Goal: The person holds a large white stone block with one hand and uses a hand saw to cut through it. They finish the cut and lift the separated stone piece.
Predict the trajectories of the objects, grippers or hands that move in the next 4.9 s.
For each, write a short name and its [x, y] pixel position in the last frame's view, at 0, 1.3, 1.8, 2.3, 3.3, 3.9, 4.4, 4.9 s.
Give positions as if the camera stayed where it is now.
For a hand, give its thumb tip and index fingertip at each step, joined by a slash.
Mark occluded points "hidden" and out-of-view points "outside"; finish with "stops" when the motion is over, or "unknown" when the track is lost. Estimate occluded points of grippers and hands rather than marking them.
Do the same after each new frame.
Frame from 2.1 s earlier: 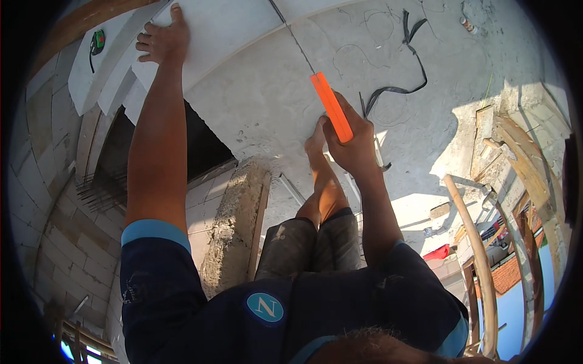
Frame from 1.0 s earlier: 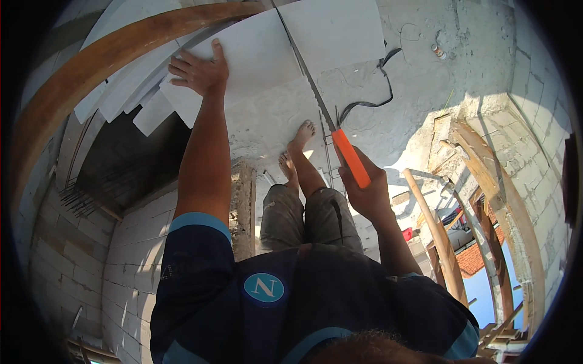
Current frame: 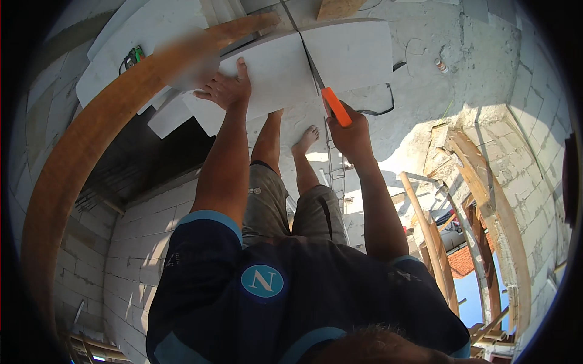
hand saw with orange handle: [318, 78] [316, 74] [323, 85] [325, 119] [333, 144] [327, 96] [325, 66] [316, 78]
left hand: [244, 59]/[205, 64] [244, 57]/[205, 63] [244, 57]/[205, 61] [237, 62]/[200, 69] [230, 60]/[193, 69] [238, 55]/[202, 63] [251, 58]/[211, 63] [241, 63]/[201, 70]
right hand: [331, 122]/[331, 107] [328, 123]/[328, 104] [329, 126]/[332, 108] [332, 161]/[336, 141] [344, 188]/[346, 165] [336, 148]/[337, 127] [339, 113]/[337, 110] [331, 124]/[330, 115]

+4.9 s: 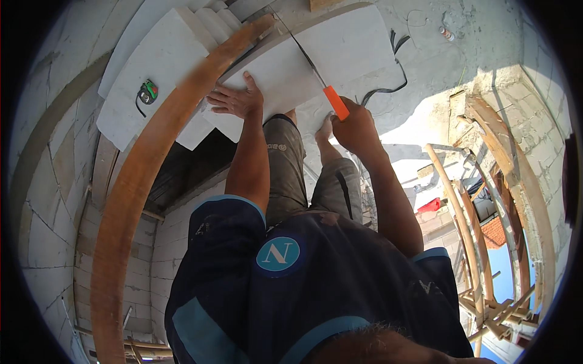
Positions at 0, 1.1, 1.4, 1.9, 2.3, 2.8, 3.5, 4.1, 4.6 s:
hand saw with orange handle: [320, 78] [319, 70] [337, 106] [331, 88] [338, 99] [321, 72] [336, 102] [313, 61] [313, 64]
right hand: [340, 120]/[339, 111] [349, 131]/[349, 116] [356, 151]/[354, 128] [347, 128]/[343, 106] [353, 139]/[351, 118] [344, 118]/[339, 101] [362, 160]/[360, 134] [333, 104]/[335, 100] [333, 106]/[331, 100]

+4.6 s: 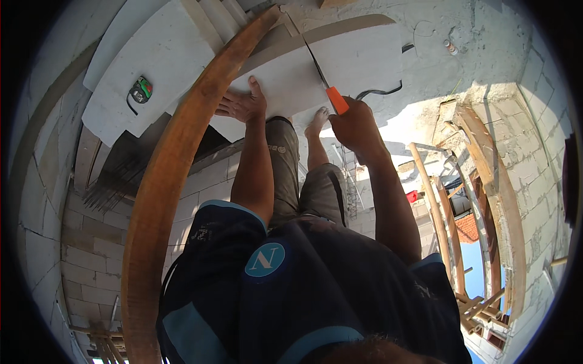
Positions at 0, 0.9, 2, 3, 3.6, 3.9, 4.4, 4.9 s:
hand saw with orange handle: [323, 80] [330, 107] [337, 97] [338, 107] [345, 135] [343, 107] [342, 119] [345, 139]
white stone block piece: [357, 55] [357, 55] [357, 55] [344, 68] [342, 61] [353, 67] [346, 61] [346, 60]
left hand: [252, 77]/[209, 88] [250, 76]/[206, 89] [285, 71]/[242, 63] [371, 48]/[366, 17] [367, 35]/[364, 9] [375, 43]/[372, 19] [365, 37]/[355, 6] [367, 39]/[354, 7]
right hand: [338, 127]/[336, 119] [344, 154]/[344, 134] [330, 127]/[334, 122] [343, 151]/[340, 131] [355, 185]/[354, 159] [349, 151]/[344, 130] [352, 163]/[348, 141] [356, 185]/[354, 163]

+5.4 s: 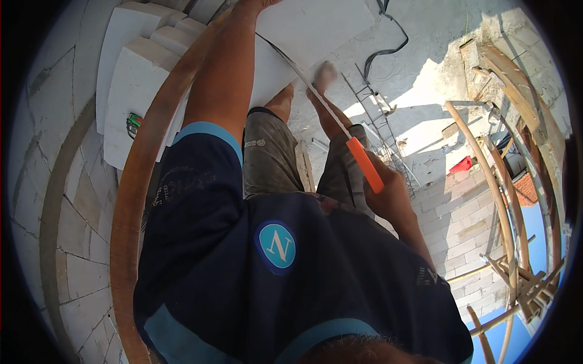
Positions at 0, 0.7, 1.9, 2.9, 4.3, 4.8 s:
hand saw with orange handle: [332, 113] [317, 92] [311, 76] [323, 100] [327, 113] [316, 87]
right hand: [364, 169]/[356, 139] [347, 146]/[341, 117] [337, 119]/[332, 98] [348, 151]/[345, 131] [352, 160]/[346, 141] [341, 128]/[333, 107]

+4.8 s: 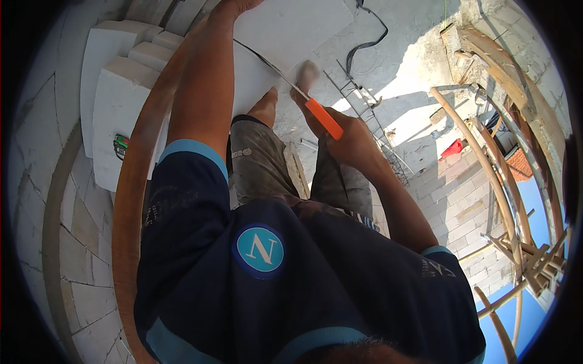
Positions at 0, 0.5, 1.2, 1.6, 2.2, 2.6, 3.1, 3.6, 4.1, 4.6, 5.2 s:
hand saw with orange handle: [297, 90] [293, 82] [319, 122] [321, 120] [291, 84] [294, 84] [285, 85] [300, 100] [308, 110] [312, 117] [288, 77]
white stone block piece: [294, 27] [295, 31] [283, 34] [283, 35] [291, 33] [291, 32] [285, 32] [283, 36] [279, 35] [276, 38] [293, 32]
right hand: [327, 128]/[316, 108] [330, 126]/[316, 98] [353, 168]/[345, 140] [353, 164]/[347, 139] [324, 128]/[314, 104] [330, 130]/[319, 105] [318, 127]/[308, 102] [334, 155]/[326, 125] [340, 158]/[329, 129] [339, 162]/[331, 138] [319, 122]/[309, 101]

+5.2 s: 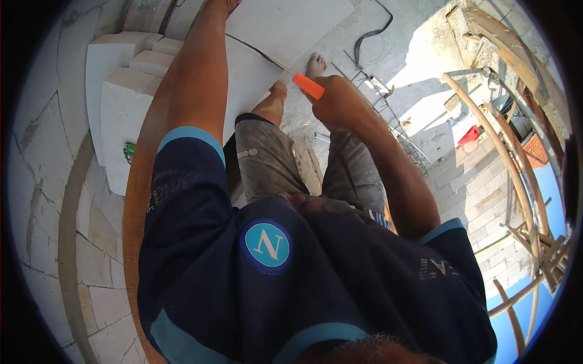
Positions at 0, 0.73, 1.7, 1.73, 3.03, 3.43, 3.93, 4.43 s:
hand saw with orange handle: [288, 72] [317, 97] [303, 84] [299, 88] [300, 93] [304, 85] [330, 102] [406, 95]
white stone block piece: [289, 25] [284, 28] [287, 25] [284, 28] [274, 37] [278, 28] [254, 17] outside
right hand: [324, 115]/[312, 94] [356, 148]/[342, 121] [336, 129]/[323, 103] [333, 130]/[321, 105] [336, 134]/[322, 112] [338, 126]/[329, 112] [368, 152]/[362, 131] [414, 144]/[414, 133]

